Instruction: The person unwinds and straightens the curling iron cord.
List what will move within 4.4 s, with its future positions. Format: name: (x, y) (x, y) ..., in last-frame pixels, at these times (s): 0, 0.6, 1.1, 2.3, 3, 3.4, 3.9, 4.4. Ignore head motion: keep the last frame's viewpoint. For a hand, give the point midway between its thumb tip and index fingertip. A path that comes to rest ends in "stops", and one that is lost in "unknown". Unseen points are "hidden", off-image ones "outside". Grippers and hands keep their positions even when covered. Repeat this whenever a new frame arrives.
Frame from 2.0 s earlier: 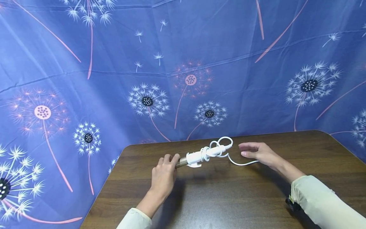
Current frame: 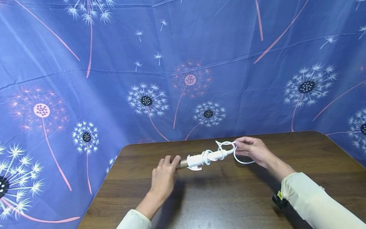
white curling iron with cord: (199, 160) (192, 161) (188, 157) (194, 163) (192, 163) (182, 159) (179, 157) (180, 161)
left hand: (180, 167) (173, 168) (172, 168) (175, 167) (172, 167) (164, 167) (162, 165) (162, 165)
right hand: (240, 144) (251, 139) (260, 137) (278, 126) (285, 120) (298, 121) (299, 124) (303, 117)

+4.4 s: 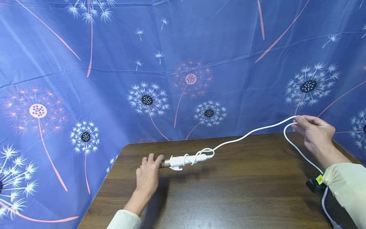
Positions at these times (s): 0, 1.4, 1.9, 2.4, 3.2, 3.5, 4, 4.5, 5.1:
white curling iron with cord: (180, 161) (168, 149) (165, 145) (164, 143) (164, 143) (164, 142) stops
left hand: (162, 165) (152, 161) (151, 160) (151, 159) (151, 159) (151, 158) stops
right hand: (305, 117) (312, 114) unknown

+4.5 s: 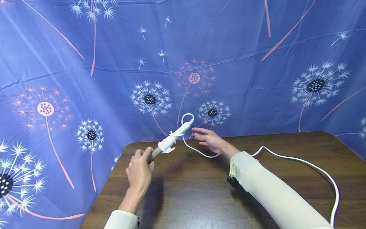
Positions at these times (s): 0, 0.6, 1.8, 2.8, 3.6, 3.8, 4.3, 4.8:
white curling iron with cord: (169, 142) (169, 142) (175, 151) (163, 148) (161, 156) (159, 156) (156, 157) (146, 156)
left hand: (155, 158) (156, 157) (157, 163) (148, 165) (143, 167) (141, 167) (137, 167) (128, 170)
right hand: (197, 133) (188, 137) (203, 124) (220, 113) (231, 108) (231, 108) (237, 106) (250, 104)

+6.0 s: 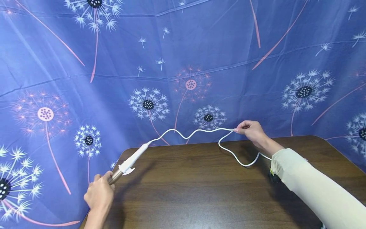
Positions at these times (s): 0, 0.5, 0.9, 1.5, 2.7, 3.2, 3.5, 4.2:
white curling iron with cord: (129, 163) (124, 164) (121, 165) (120, 170) (117, 180) (116, 182) stops
left hand: (113, 181) (109, 182) (106, 184) (106, 190) (104, 202) (104, 204) (107, 206) (107, 196)
right hand: (240, 130) (232, 135) (238, 132) (254, 134) (280, 144) (291, 148) (293, 150) (286, 147)

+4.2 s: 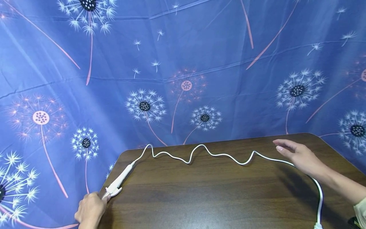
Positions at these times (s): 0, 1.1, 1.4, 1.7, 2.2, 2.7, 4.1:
left hand: (106, 198) (125, 170) (127, 173) (125, 179) (121, 187) (116, 192) unknown
right hand: (280, 146) (279, 141) (278, 144) (279, 152) (282, 168) (290, 179) outside

